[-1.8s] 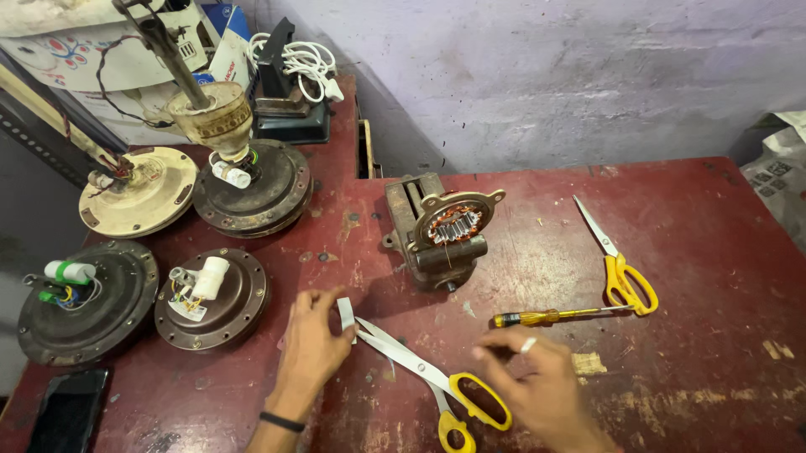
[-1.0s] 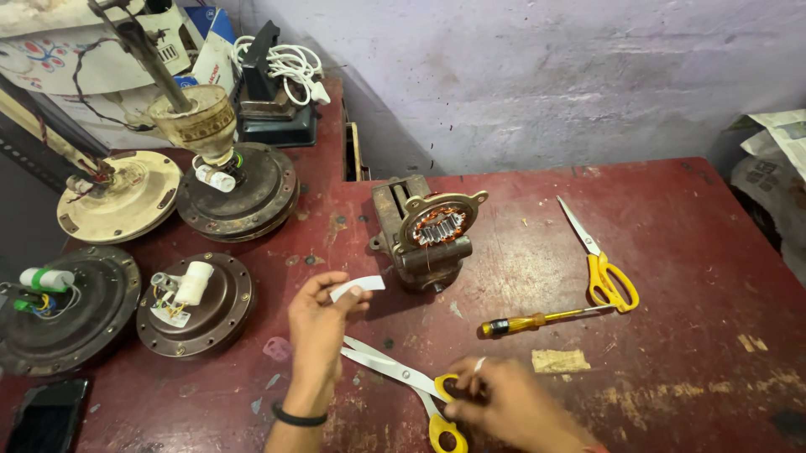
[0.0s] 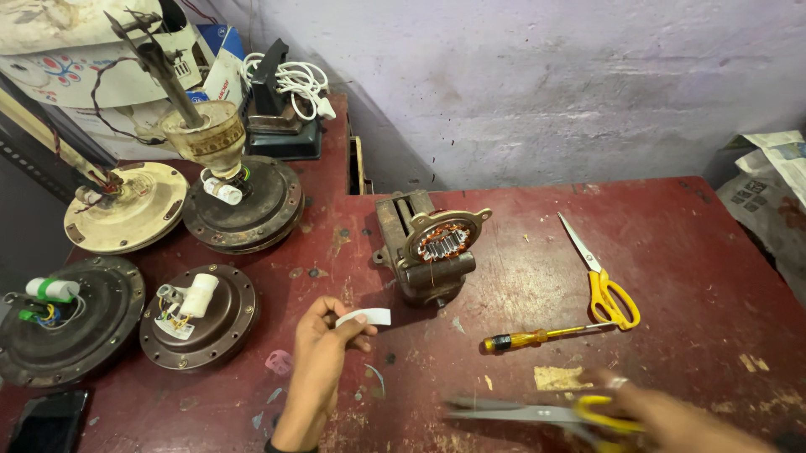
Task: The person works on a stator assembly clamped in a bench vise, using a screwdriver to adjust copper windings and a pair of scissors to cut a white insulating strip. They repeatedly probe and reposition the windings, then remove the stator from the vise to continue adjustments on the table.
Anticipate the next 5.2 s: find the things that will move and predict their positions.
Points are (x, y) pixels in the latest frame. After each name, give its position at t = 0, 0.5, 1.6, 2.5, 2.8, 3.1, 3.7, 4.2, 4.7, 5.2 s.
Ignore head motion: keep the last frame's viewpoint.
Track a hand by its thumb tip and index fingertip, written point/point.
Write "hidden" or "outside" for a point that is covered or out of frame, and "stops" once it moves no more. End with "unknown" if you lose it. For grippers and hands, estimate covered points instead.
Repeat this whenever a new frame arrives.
large yellow-handled scissors: (560, 415) (555, 376) (408, 374) (415, 383) (415, 383) (413, 386) (597, 294) (561, 302) (557, 307) (557, 307)
white insulating strip: (364, 316) (351, 311) (353, 327) (363, 335) (365, 338) (362, 342) hidden hidden hidden (340, 353)
small white insulation piece: hidden hidden hidden hidden (379, 331) (370, 318) (370, 318) (378, 317) (385, 315) (428, 332)
left hand: (360, 313)/(351, 313) (359, 305)/(362, 301) (366, 318)/(370, 309) (380, 321)/(383, 318) (382, 329)/(385, 329) (378, 335)/(381, 335) (370, 311)/(361, 289) (376, 308)/(378, 291) (392, 311)/(388, 306) (442, 323)/(439, 304)
right hand: (633, 441)/(606, 396) (561, 372)/(548, 386) (399, 442)/(413, 377) (409, 444)/(412, 397) (410, 443)/(413, 406) (408, 448)/(411, 412) (578, 352)/(615, 298) (550, 355)/(568, 308) (539, 322)/(551, 294) (451, 337)/(446, 313)

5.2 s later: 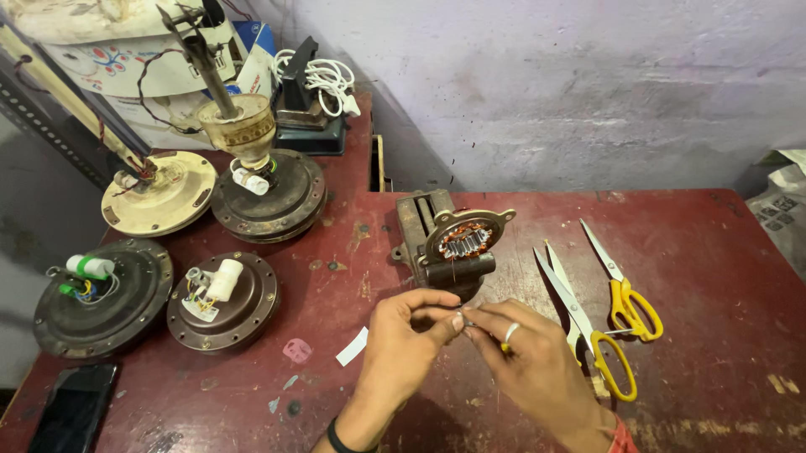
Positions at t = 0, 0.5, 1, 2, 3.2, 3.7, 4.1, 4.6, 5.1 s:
small white insulation piece: (461, 315) (468, 315) (474, 298) (473, 216) (469, 224) (457, 229) (454, 230) (451, 231) (448, 233)
left hand: (461, 320)/(458, 301) (456, 315)/(457, 309) (467, 303)/(463, 298) (477, 256)/(455, 224) stops
right hand: (469, 334)/(466, 310) (469, 324)/(467, 309) (479, 313)/(475, 302) (486, 255)/(491, 246) (484, 254)/(488, 244) (480, 252)/(485, 246) (483, 257)/(487, 251) stops

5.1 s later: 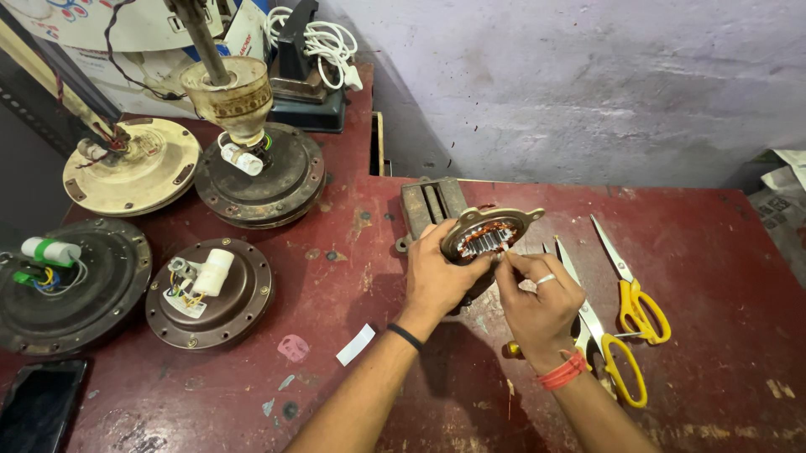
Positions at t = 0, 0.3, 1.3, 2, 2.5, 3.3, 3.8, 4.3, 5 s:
left hand: (493, 255)/(470, 223) (494, 257)/(469, 223) (480, 225)/(504, 213) (485, 224)/(499, 217) (471, 216)/(482, 205) (382, 258)/(383, 257) (381, 259)/(382, 257) (383, 261)/(385, 258) (418, 246)/(447, 230)

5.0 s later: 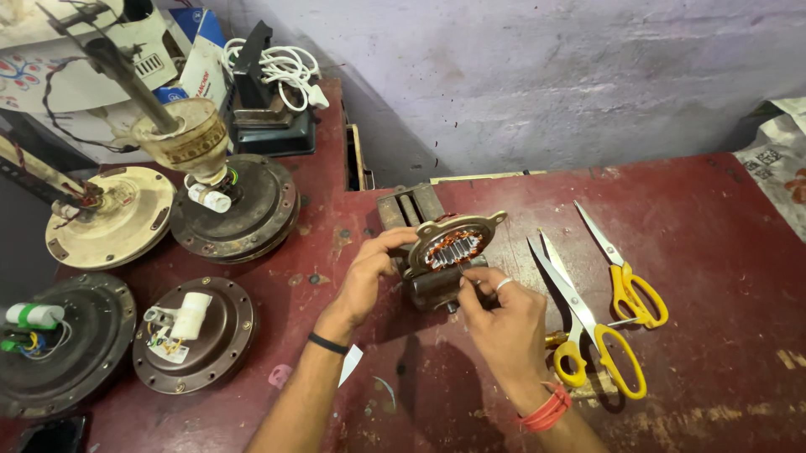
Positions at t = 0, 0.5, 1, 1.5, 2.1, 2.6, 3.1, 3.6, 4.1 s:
left hand: (388, 264)/(416, 243) (391, 257)/(415, 240) (395, 264)/(426, 243) (398, 268)/(425, 244) (403, 247)/(439, 235) (411, 277)/(431, 235) (426, 279)/(436, 243) (436, 278)/(436, 242) (460, 273)/(445, 238)
right hand: (466, 281)/(465, 271) (469, 293)/(470, 284) (457, 274)/(458, 270) (459, 269)/(466, 271) (455, 266)/(456, 266) (454, 272)/(457, 262) (456, 281)/(456, 270) (458, 283)/(459, 275) (467, 262)/(482, 247)

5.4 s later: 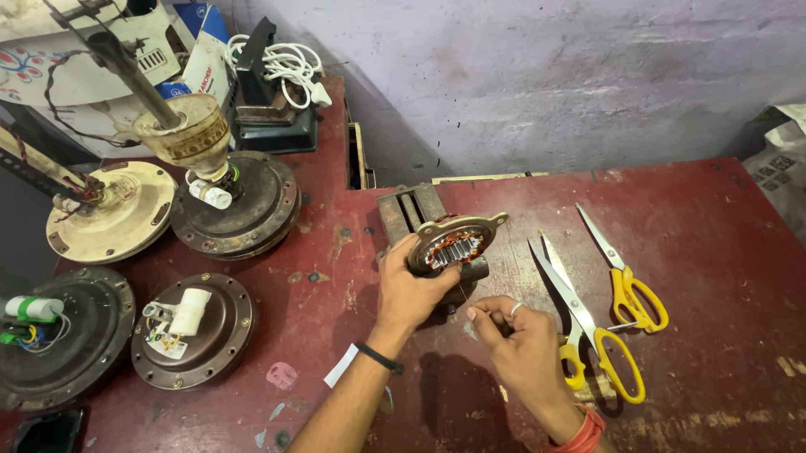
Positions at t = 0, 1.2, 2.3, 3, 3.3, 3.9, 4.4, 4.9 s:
left hand: (455, 265)/(445, 237) (458, 270)/(443, 242) (458, 267)/(440, 234) (464, 263)/(438, 235) (394, 256)/(421, 221) (432, 236)/(438, 237) (437, 236)/(438, 242) (431, 239)/(443, 241)
right hand: (476, 313)/(474, 314) (478, 331)/(476, 331) (470, 261)/(465, 227) (474, 265)/(462, 233) (496, 283)/(504, 257) (465, 297)/(464, 283) (463, 283)/(458, 267) (469, 286)/(461, 264)

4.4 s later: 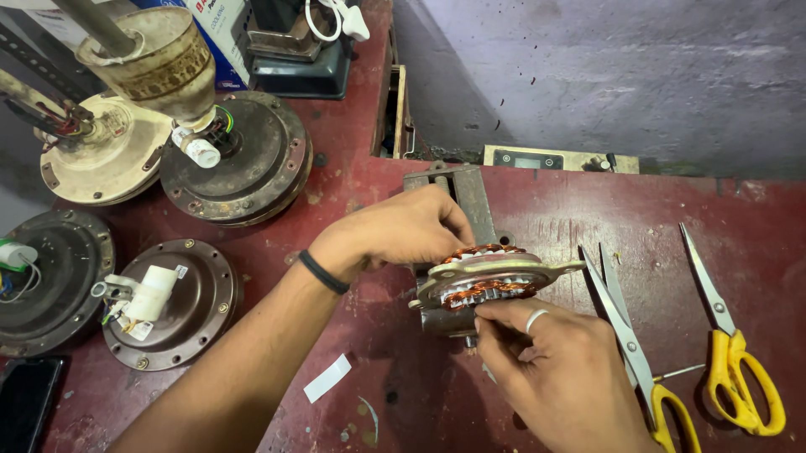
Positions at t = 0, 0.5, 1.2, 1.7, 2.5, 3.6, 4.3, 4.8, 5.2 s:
yellow tester screwdriver: (674, 372) (674, 372) (674, 372) (674, 372) (591, 395) (489, 210) (490, 211) (479, 219) (481, 217)
left hand: (464, 259)/(466, 264) (457, 258)/(473, 261) (464, 257)/(484, 255) (432, 263)/(464, 258) (477, 350)/(477, 377) (488, 303)/(511, 324) (485, 295)/(511, 314) (490, 292)/(508, 309) (490, 293)/(509, 316)
right hand: (485, 336)/(484, 310) (492, 344)/(489, 309) (473, 337)/(479, 311) (474, 319)/(478, 299) (593, 420)/(562, 378) (487, 247)/(476, 247) (492, 250)/(478, 252) (484, 249)/(470, 252) (484, 249)/(465, 251)

